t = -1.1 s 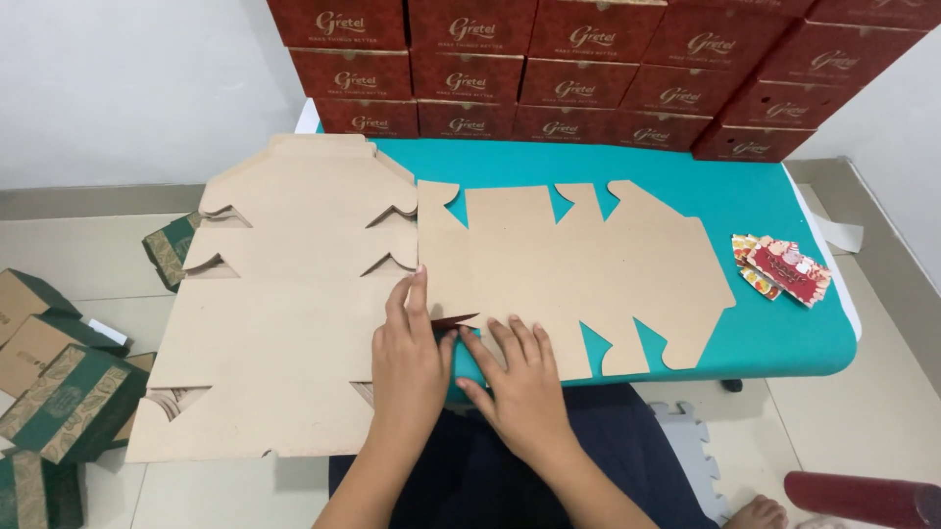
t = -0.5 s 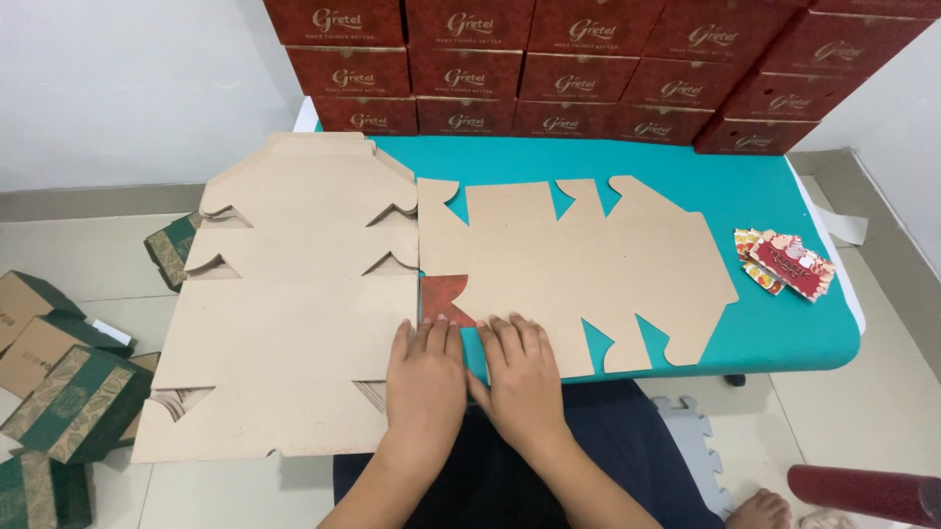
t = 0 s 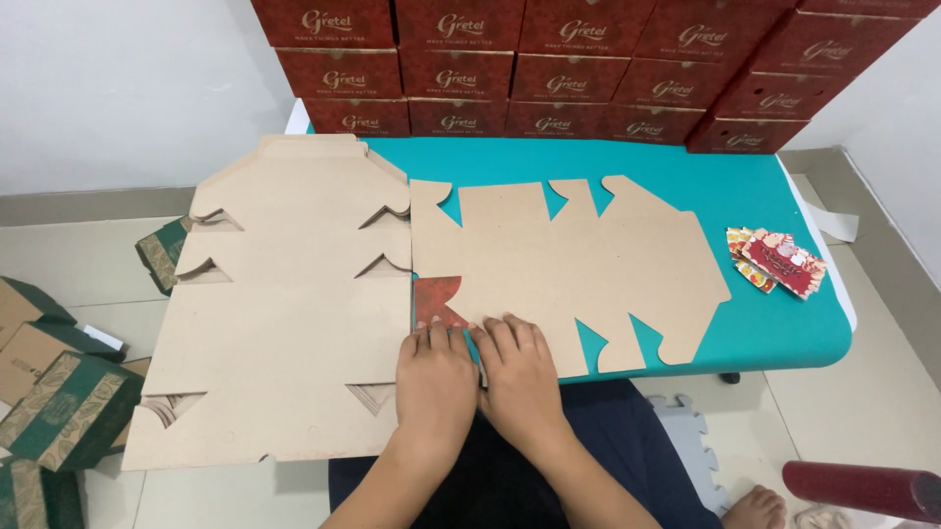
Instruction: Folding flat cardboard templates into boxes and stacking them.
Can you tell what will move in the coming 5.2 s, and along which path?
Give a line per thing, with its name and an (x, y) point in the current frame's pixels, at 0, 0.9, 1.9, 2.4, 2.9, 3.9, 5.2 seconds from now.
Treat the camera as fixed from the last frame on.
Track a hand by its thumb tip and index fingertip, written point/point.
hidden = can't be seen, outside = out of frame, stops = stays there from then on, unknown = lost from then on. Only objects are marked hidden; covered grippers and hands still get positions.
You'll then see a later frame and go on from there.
left hand: (459, 354)/(447, 331) (469, 365)/(475, 316) (469, 368)/(473, 315) (595, 367)/(568, 302) (603, 379)/(582, 307) (602, 391)/(579, 308) (598, 392)/(582, 312)
right hand: (473, 368)/(473, 325) (557, 315)/(569, 295) (562, 350)/(565, 318) (606, 384)/(606, 329) (601, 305)/(604, 293) (637, 371)/(654, 328) (658, 312)/(659, 302)

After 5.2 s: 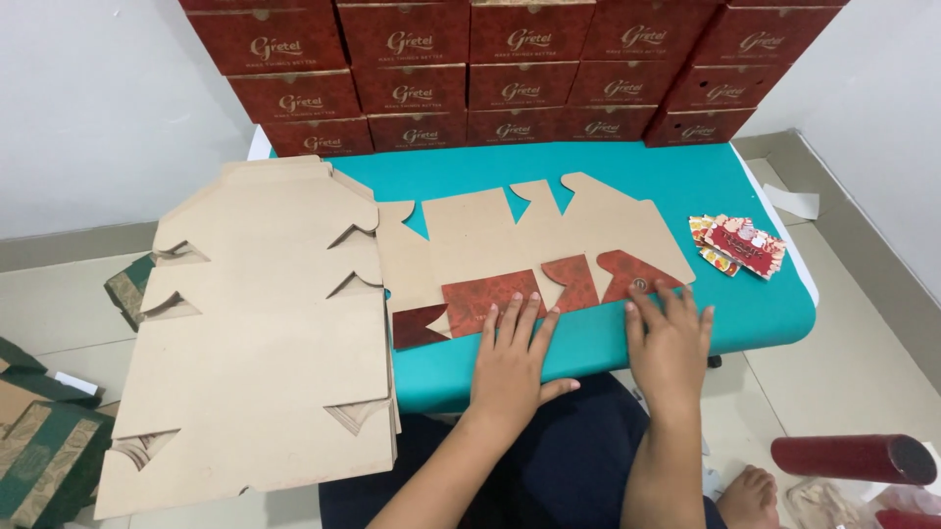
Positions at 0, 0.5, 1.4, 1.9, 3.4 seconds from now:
die-cut cardboard box template, brown with a red printed side: (531, 264) (532, 263) (546, 301) (569, 280) (501, 266)
left hand: (578, 387)/(555, 310) (580, 389)/(557, 310) (557, 373)/(563, 361) (557, 315)/(566, 302) (333, 251)/(332, 223)
right hand: (629, 304)/(630, 295) (674, 283)/(667, 279) (639, 226)/(641, 203) (756, 300)/(755, 279) (508, 313)/(482, 290)

